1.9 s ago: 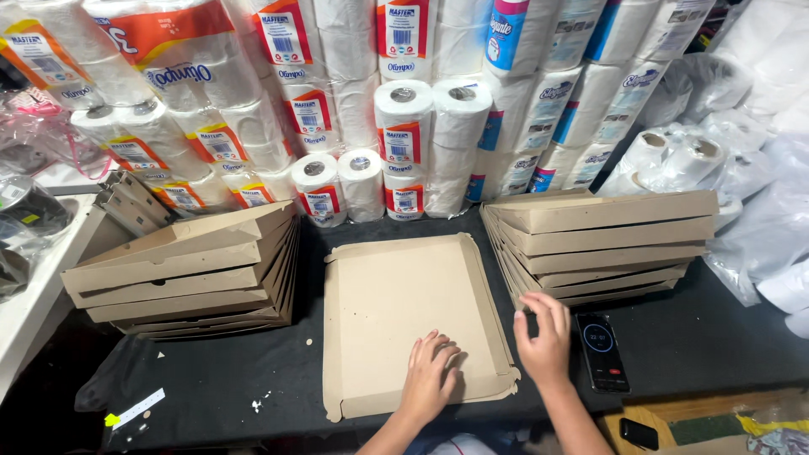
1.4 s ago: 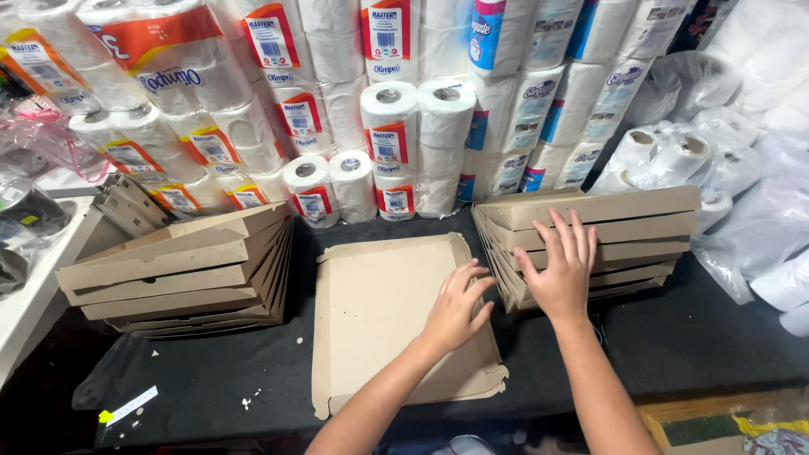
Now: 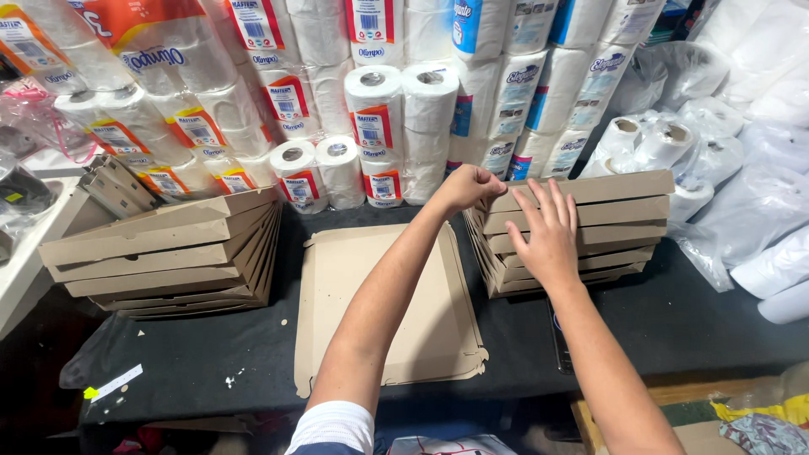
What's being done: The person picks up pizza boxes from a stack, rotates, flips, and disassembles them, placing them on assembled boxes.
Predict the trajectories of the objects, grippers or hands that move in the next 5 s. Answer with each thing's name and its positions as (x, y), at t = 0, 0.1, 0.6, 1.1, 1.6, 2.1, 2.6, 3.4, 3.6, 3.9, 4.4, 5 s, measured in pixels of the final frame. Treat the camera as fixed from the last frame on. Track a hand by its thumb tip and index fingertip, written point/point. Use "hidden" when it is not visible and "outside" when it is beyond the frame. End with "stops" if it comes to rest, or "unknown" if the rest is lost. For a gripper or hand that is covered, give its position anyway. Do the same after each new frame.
brown cardboard pizza box tray with round hole: (575, 183) (575, 183) (576, 174) (582, 180) (587, 177) (584, 180) (582, 179) (572, 159) (568, 157) (560, 160) stops
brown cardboard pizza box tray with grease spots: (582, 193) (582, 193) (579, 182) (585, 186) (588, 183) (584, 189) (582, 188) (584, 174) (569, 180) stops
left hand: (505, 188)/(505, 191) (502, 185)/(501, 191) (504, 166)/(499, 176) (507, 168)/(500, 182) (508, 167)/(500, 176) (512, 156)/(509, 167) (491, 184)/(493, 191) (507, 144)/(487, 153) (509, 148)/(486, 152) (502, 147)/(484, 152) (500, 152)/(468, 154) (495, 145)/(467, 153)
right hand: (507, 223)/(514, 192) (509, 220)/(515, 190) (506, 223)/(513, 194) (498, 210)/(515, 173) (506, 199)/(519, 169) (485, 192)/(493, 184) (489, 189)/(494, 186) (503, 192)/(514, 170) (533, 180)/(546, 166) (567, 174)/(583, 166) (627, 179)/(636, 162) (640, 198)/(645, 167)

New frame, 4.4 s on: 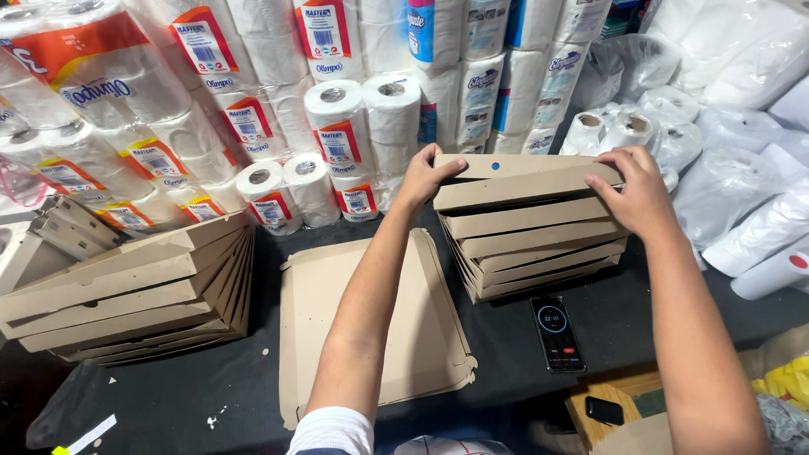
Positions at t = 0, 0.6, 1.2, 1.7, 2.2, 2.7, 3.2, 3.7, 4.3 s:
brown cardboard pizza box tray with round hole: (528, 167) (527, 166) (529, 148) (540, 143) (550, 141) (433, 190) (338, 268) (346, 314) (352, 322)
left hand: (464, 162)/(434, 166) (459, 156)/(433, 165) (456, 150)/(434, 161) (478, 133)/(460, 142) (454, 128)/(441, 140) (359, 275)/(339, 274) (340, 352)/(323, 356) (384, 420)/(380, 411) (381, 421)/(383, 420)
right hand: (590, 178)/(597, 161) (604, 196)/(606, 165) (608, 195)/(608, 167) (615, 193)/(599, 165) (631, 194)/(639, 188) (529, 232)/(542, 207) (405, 304)/(416, 258) (401, 354)/(424, 322) (407, 371)/(428, 343)

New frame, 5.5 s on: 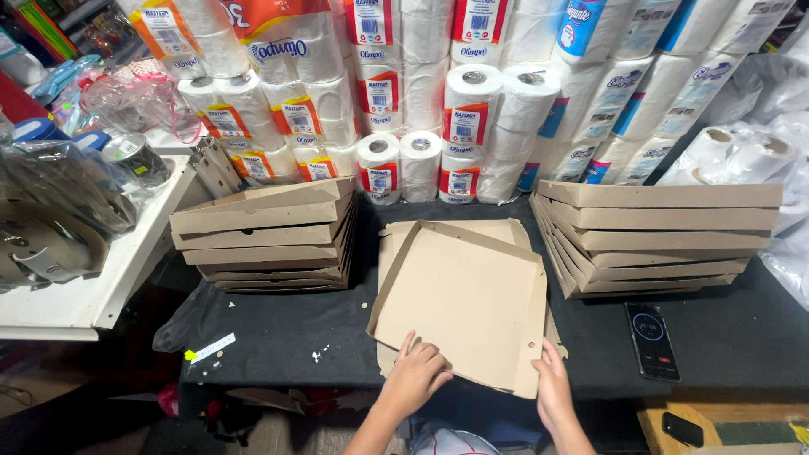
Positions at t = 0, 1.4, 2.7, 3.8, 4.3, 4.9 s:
brown cardboard pizza box tray with round hole: (461, 306) (489, 307) (493, 347) (481, 333) (486, 310) (488, 300)
left hand: (452, 375)/(444, 372) (445, 377)/(439, 380) (399, 390)/(396, 391) (395, 396)/(408, 405) (427, 384)/(425, 383) (440, 369)/(440, 368)
right hand: (532, 361)/(536, 336) (513, 369)/(515, 359) (588, 332)/(554, 335) (585, 351)/(539, 345) (587, 351)/(553, 325) (482, 378)/(491, 362)

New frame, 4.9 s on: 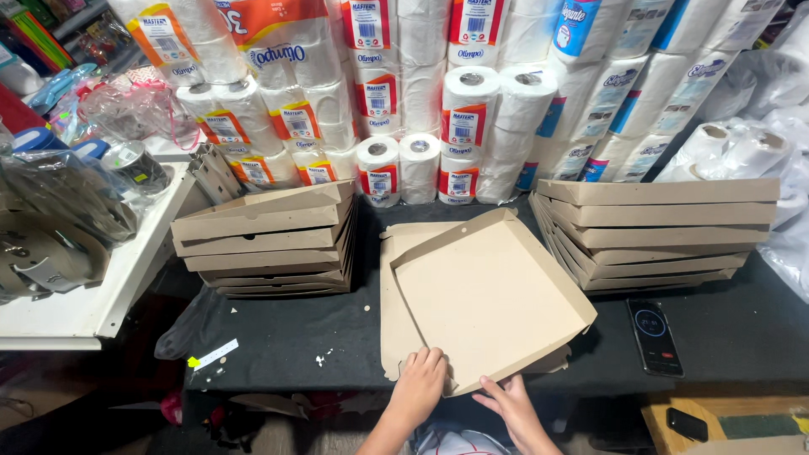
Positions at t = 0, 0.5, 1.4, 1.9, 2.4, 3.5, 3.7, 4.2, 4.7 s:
brown cardboard pizza box tray with round hole: (489, 301) (480, 297) (467, 298) (466, 297) (467, 306) (469, 299) (469, 300) stops
left hand: (442, 371)/(443, 369) (458, 374)/(451, 373) (475, 380)/(464, 381) (478, 381)/(467, 381) (425, 380)/(429, 366) (412, 371)/(412, 366) (411, 374)/(412, 370) (400, 373)/(404, 375) (401, 388)/(407, 375)
right hand: (484, 378)/(493, 362) (508, 362)/(500, 355) (495, 376)/(493, 361) (497, 374)/(499, 354) (544, 358)/(541, 340) (564, 344)/(568, 335) (555, 346)/(565, 333) (560, 363)/(568, 336) (564, 363)/(570, 336)

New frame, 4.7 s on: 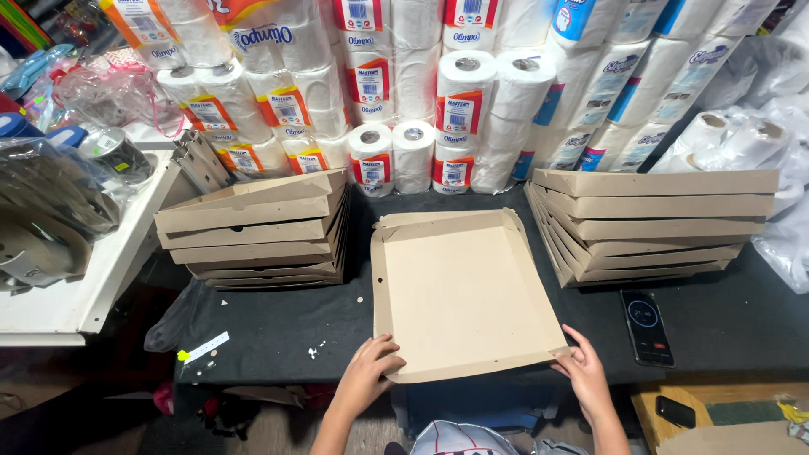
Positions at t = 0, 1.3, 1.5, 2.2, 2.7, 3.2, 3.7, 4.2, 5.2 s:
brown cardboard pizza box tray with round hole: (465, 297) (473, 298) (468, 284) (461, 248) (460, 286) (459, 295) stops
left hand: (395, 380)/(401, 367) (383, 314)/(369, 296) (389, 318)/(380, 303) (383, 317)/(379, 303) (389, 327)/(373, 337) (394, 338)/(373, 341) (396, 341)/(393, 316) (397, 340)/(393, 315) (548, 263)/(552, 242)
right hand: (557, 353)/(564, 326) (553, 332)/(564, 298) (534, 327)/(537, 301) (546, 311)/(539, 290) (545, 317)/(557, 311) (535, 325)/(550, 312) (535, 328)/(533, 308) (536, 327)/(536, 309) (584, 306)/(587, 284)

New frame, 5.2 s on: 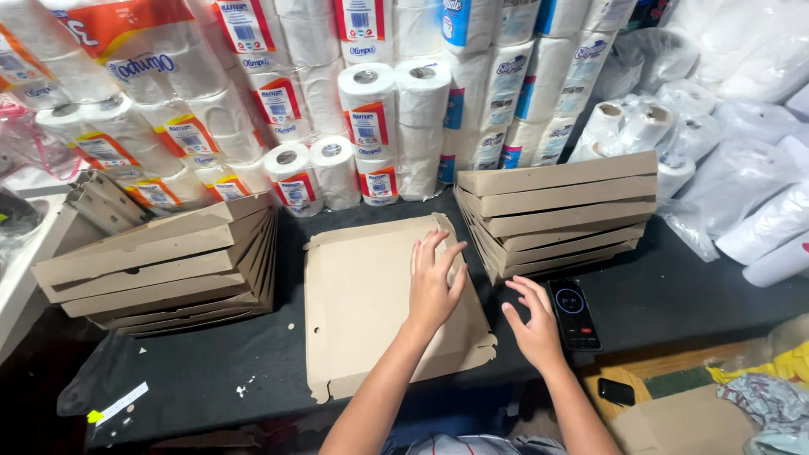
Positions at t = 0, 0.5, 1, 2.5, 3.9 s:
brown cardboard pizza box tray with grease spots: (560, 173) (567, 171) (553, 166) (389, 297) (397, 312)
left hand: (463, 266)/(464, 245) (499, 179)/(493, 172) (498, 204)/(493, 202) (424, 397)/(437, 386) (407, 384)/(401, 386)
right hand: (505, 304)/(506, 282) (520, 318)/(517, 300) (522, 326)/(519, 309) (448, 352)/(444, 338) (480, 347)/(465, 335)

